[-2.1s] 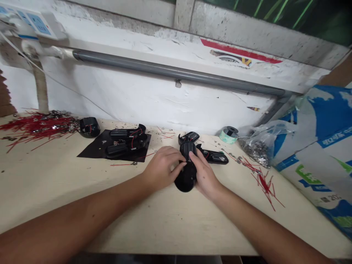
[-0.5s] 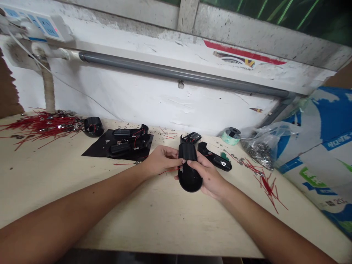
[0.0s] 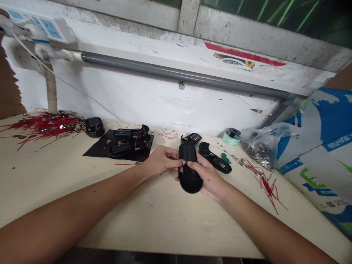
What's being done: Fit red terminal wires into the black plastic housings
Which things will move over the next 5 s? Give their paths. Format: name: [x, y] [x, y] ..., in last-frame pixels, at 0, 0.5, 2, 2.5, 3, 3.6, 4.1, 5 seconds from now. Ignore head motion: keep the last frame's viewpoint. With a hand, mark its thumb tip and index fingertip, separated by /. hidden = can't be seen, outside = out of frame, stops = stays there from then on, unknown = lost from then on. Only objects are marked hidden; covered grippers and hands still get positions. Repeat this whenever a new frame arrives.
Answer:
red terminal wire: [181, 167] [181, 164] [187, 167] [187, 164] [184, 167] [180, 171] [177, 177] [174, 181]
left hand: [187, 163]/[183, 166] [185, 158]/[184, 161] [189, 172]/[189, 178] [188, 166]/[193, 168] [188, 159]/[185, 160] [187, 162]/[184, 159] [190, 165]/[185, 158] [188, 166]/[187, 160]
right hand: [186, 161]/[185, 154] [192, 155]/[188, 150] unknown

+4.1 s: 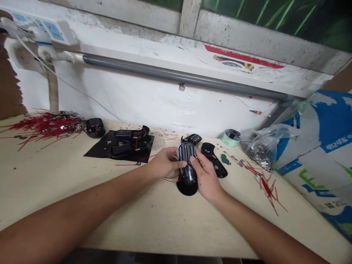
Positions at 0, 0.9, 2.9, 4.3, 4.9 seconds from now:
black plastic housing: [187, 169] [188, 170] hidden [195, 160] [196, 159]
red terminal wire: [177, 177] [174, 182] [180, 162] hidden hidden
left hand: [191, 165]/[186, 159] [188, 166]/[188, 160] [185, 162]/[189, 156] [190, 170]/[189, 175] [186, 165]/[192, 162]

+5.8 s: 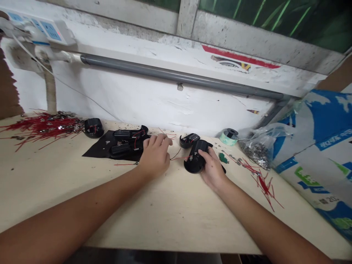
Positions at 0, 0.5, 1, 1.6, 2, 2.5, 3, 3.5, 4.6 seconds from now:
black plastic housing: [196, 156] [198, 156] [196, 157] [193, 162] [193, 162] stops
left hand: [164, 153]/[172, 147] [159, 154]/[156, 152] [166, 145]/[166, 147] [180, 156]/[187, 147] [182, 157]/[185, 156] [180, 156]/[183, 158] [181, 158]/[182, 160] [183, 157]/[183, 162] [181, 159]/[184, 165]
right hand: [198, 149]/[202, 146] [200, 149]/[205, 146] [199, 150]/[202, 145] [187, 154]/[186, 155] [185, 158]/[184, 158] [184, 159]/[183, 158] [184, 159]/[183, 159] [183, 160]/[182, 160] [184, 162]/[184, 164]

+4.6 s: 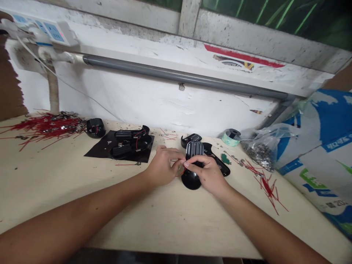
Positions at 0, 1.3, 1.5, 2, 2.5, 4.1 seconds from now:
black plastic housing: [193, 166] [194, 165] [198, 160] [192, 165] [190, 167] [186, 166]
red terminal wire: [183, 164] [185, 162] [191, 155] [184, 156] [184, 162] [182, 159]
left hand: [182, 159]/[185, 166] [182, 157]/[185, 161] [181, 156]/[184, 158] [183, 156]/[185, 158] [187, 162]/[190, 165] [184, 160]/[187, 157]
right hand: [185, 163]/[185, 165] [186, 160]/[186, 162] [194, 151]/[194, 150] [190, 156]/[186, 153] [195, 156]/[189, 146] [190, 155]/[187, 148]

